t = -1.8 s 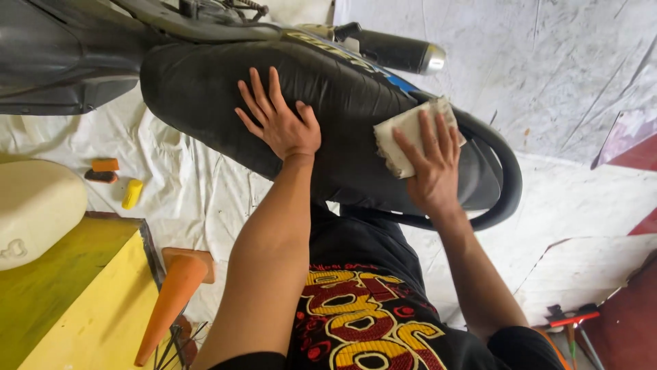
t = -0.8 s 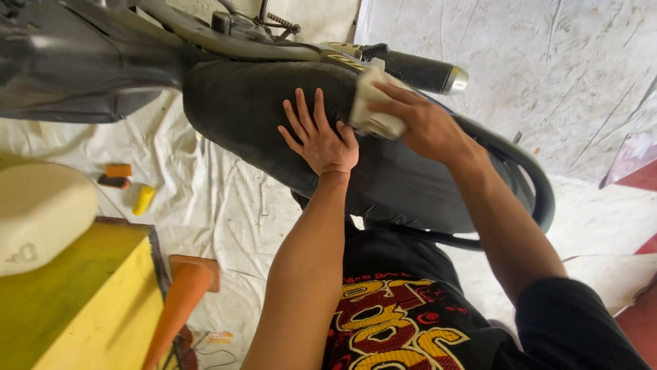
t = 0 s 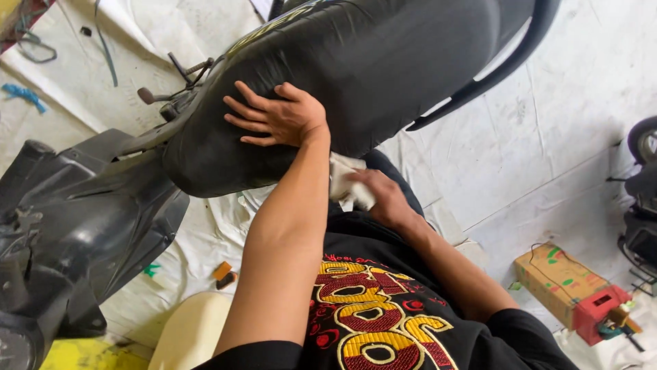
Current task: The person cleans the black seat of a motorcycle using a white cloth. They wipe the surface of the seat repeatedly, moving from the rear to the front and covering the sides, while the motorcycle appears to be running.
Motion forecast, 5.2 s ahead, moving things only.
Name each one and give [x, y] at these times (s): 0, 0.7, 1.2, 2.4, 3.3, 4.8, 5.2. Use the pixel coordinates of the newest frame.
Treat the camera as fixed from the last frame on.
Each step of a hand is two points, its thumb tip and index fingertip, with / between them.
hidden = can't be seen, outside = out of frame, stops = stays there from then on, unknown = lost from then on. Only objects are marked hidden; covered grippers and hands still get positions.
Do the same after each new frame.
white cloth: [348, 181] [255, 98] hidden [304, 190] [136, 158] outside [256, 174]
left hand: [275, 87]/[235, 83] [272, 87]/[245, 87] [279, 58]/[230, 60] [176, 135]/[188, 153] [164, 164]/[187, 173] [160, 162]/[177, 168] [155, 158]/[178, 162]
right hand: [362, 192]/[352, 169] [294, 100]/[266, 73] [445, 56]/[444, 64] [332, 175]/[305, 165] [154, 151]/[137, 141] outside [269, 179]/[254, 164]

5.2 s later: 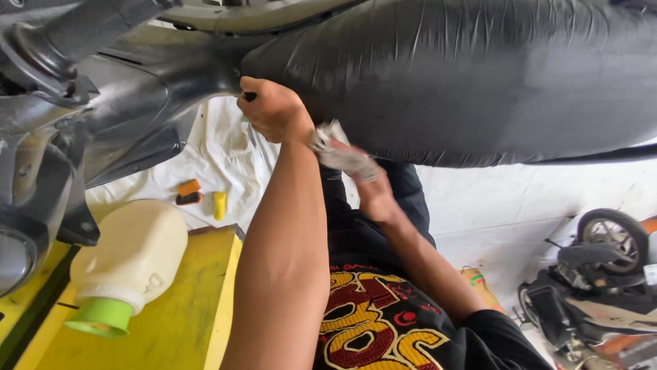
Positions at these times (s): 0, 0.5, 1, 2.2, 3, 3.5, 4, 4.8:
white cloth: [340, 151] [410, 97] [498, 84] [325, 122] [379, 127] [338, 121] hidden hidden
left hand: [239, 78]/[249, 87] [236, 82]/[245, 89] [233, 86]/[245, 91] [226, 84]/[236, 91] [228, 80]/[240, 90] [224, 74]/[240, 84] [227, 78]/[238, 91] [237, 80]/[253, 92]
right hand: [353, 164]/[341, 139] [411, 138]/[392, 108] [502, 95]/[498, 84] [347, 143]/[337, 139] [415, 128]/[408, 116] [361, 153]/[358, 153] [615, 137]/[654, 116] [648, 110]/[620, 101]

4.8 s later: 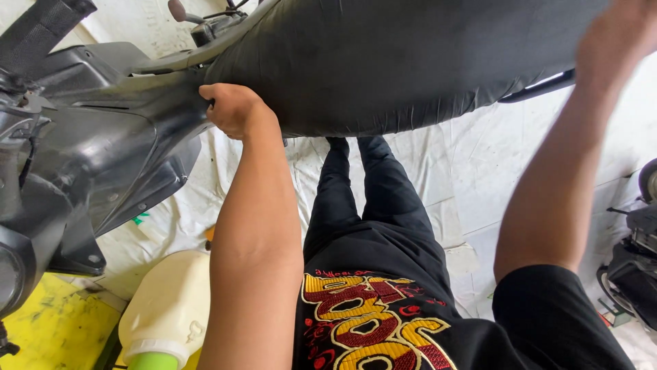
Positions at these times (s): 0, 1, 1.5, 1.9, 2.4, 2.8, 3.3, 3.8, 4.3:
white cloth: hidden [278, 4] outside [134, 56] outside outside outside [282, 10] outside
left hand: [200, 93]/[224, 105] [201, 86]/[216, 100] [204, 86]/[213, 104] [212, 93]/[216, 106] [197, 86]/[210, 94] [202, 88]/[215, 94] [186, 79]/[204, 90] [186, 79]/[205, 86] [186, 81]/[212, 91]
right hand: [618, 11]/[585, 13] [289, 30]/[268, 3] outside [167, 60]/[151, 44] outside [322, 25]/outside outside [317, 41]/[275, 16] outside

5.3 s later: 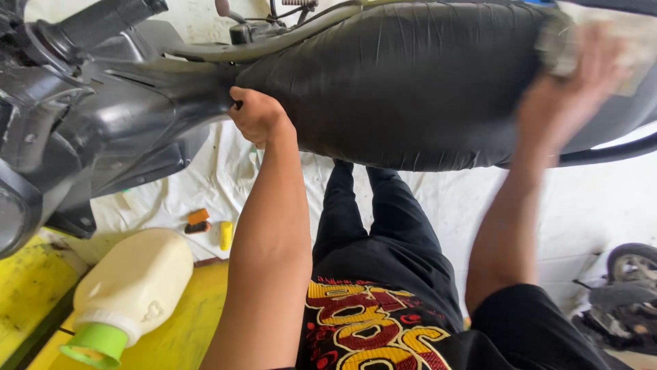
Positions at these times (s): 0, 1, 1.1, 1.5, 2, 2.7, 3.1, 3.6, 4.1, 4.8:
white cloth: [590, 46] [622, 21] [538, 25] [269, 81] [376, 64] [544, 37] [369, 32] [394, 1] [308, 17] outside
left hand: [229, 89]/[244, 99] [228, 92]/[234, 104] [229, 91]/[236, 103] [227, 90]/[240, 101] [225, 86]/[238, 98] [220, 90]/[236, 101] [222, 93]/[236, 104] [219, 88]/[230, 102] [228, 86]/[234, 101] [233, 83]/[238, 97]
right hand: [557, 66]/[566, 31] [583, 24]/[620, 12] [507, 21]/[534, 7] [276, 85]/[276, 68] [549, 44]/[544, 38] [566, 52]/[573, 25] [353, 62]/[344, 37] [391, 12]/outside [316, 40]/[314, 14] outside

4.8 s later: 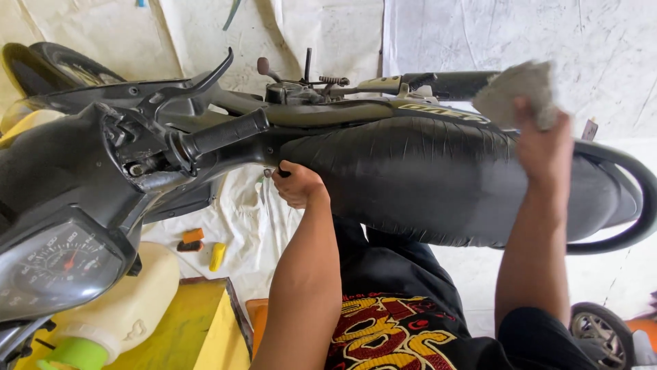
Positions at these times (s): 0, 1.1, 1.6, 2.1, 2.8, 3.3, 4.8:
white cloth: [517, 95] hidden [413, 184] [440, 174] [479, 159] [349, 147] [575, 173]
left hand: [279, 166]/[278, 171] [288, 149]/[290, 155] [293, 145]/[294, 152] [291, 150]/[293, 154] [288, 151]/[290, 156] [301, 147]/[301, 154] [289, 155]/[294, 159]

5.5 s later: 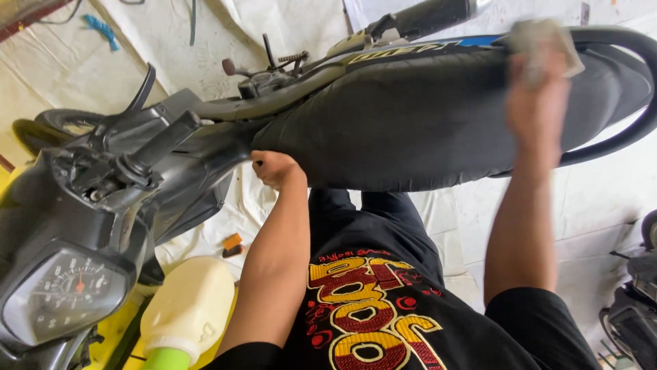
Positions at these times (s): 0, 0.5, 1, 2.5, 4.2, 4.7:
white cloth: [544, 48] [338, 108] [252, 139] [557, 161] hidden [549, 162]
left hand: [251, 157]/[262, 159] [244, 151]/[251, 160] [244, 147]/[258, 153] [268, 199]/[268, 196] [386, 150]/[372, 130] [373, 138]/[322, 116]
right hand: [508, 68]/[511, 53] [366, 121]/[368, 119] [257, 143]/[259, 134] [545, 154]/[546, 150] unknown

